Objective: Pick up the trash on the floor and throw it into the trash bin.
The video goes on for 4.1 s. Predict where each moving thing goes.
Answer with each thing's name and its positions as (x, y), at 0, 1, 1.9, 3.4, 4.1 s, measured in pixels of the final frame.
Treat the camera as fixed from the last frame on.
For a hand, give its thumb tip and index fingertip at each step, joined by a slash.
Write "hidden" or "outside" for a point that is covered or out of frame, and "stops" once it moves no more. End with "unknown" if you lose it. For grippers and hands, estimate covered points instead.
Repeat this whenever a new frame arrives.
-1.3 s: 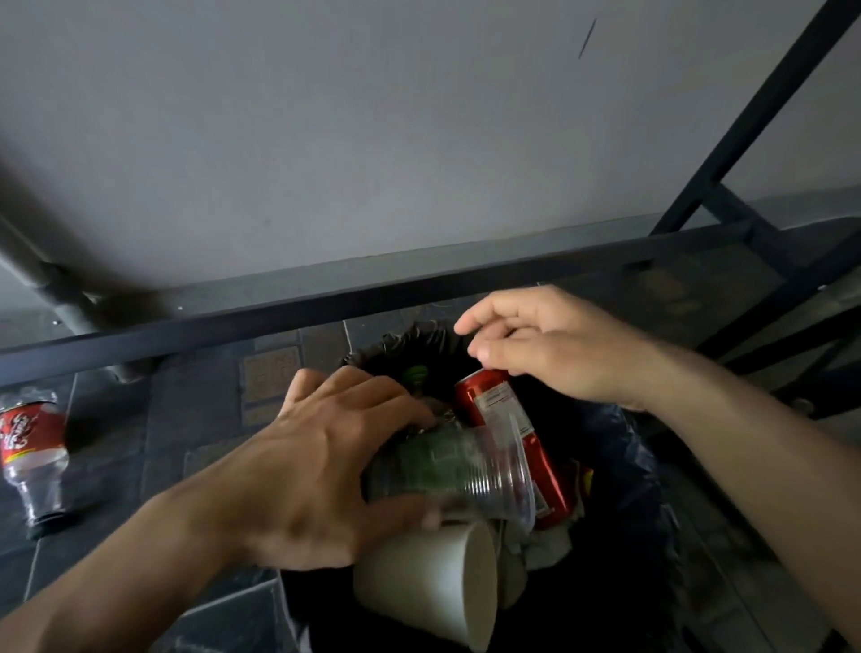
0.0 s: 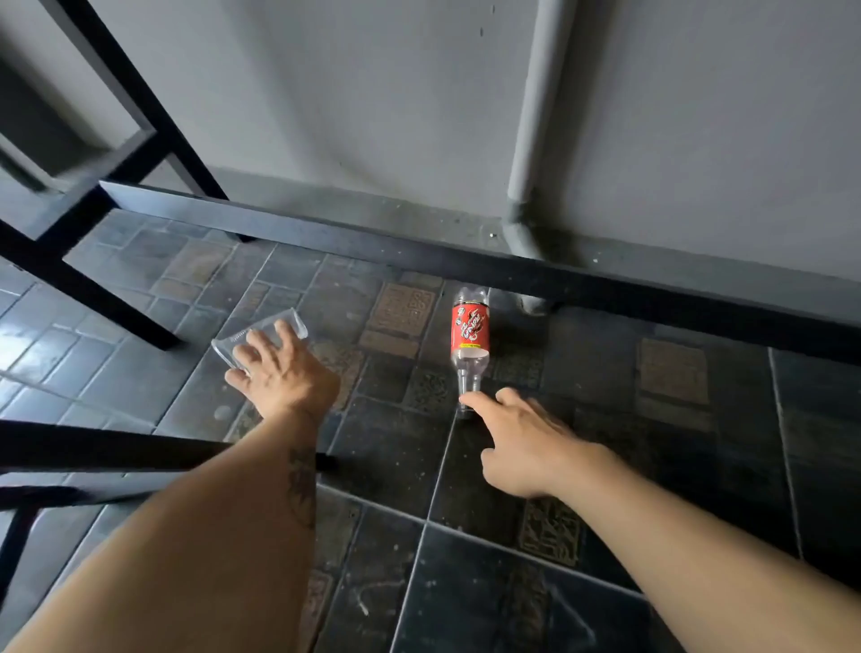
small clear plastic cup: (260, 337) hidden (319, 311) hidden hidden
left hand: (321, 377)/(284, 335) (279, 288)/(263, 256) (328, 326)/(295, 305) unknown
right hand: (489, 454)/(459, 390) (477, 466)/(475, 412) (499, 472)/(478, 410) unknown

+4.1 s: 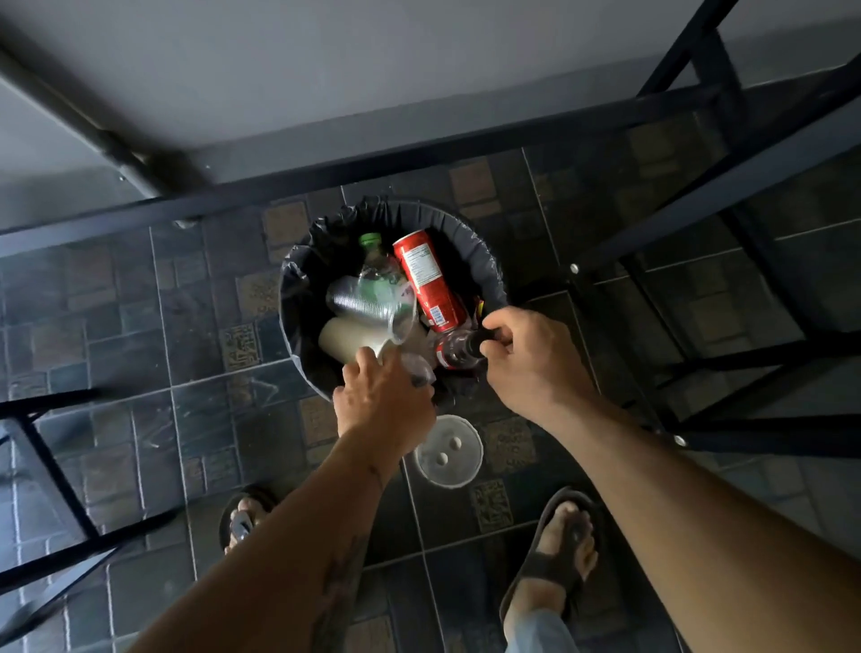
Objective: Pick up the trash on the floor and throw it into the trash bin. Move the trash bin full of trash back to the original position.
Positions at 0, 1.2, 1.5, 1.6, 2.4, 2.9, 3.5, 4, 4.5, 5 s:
round trash bin with black liner: (393, 303) (390, 326) (373, 371) (361, 398) hidden hidden hidden hidden hidden outside
clear bottle with red label and black cap: (461, 347) (448, 380) (468, 428) (487, 459) hidden hidden hidden hidden hidden outside
small clear plastic cup: (414, 368) (406, 406) (414, 480) (420, 529) hidden hidden hidden hidden hidden outside
large ribbed clear plastic cup: (374, 303) (358, 313) (314, 343) (288, 363) hidden hidden hidden hidden hidden outside
left hand: (426, 380)/(395, 346) (268, 331)/(263, 278) (175, 387)/(162, 315) (105, 433)/(90, 347) unknown
right hand: (486, 340)/(484, 318) (509, 342)/(515, 307) (537, 363)/(548, 283) (563, 383)/(573, 276) unknown

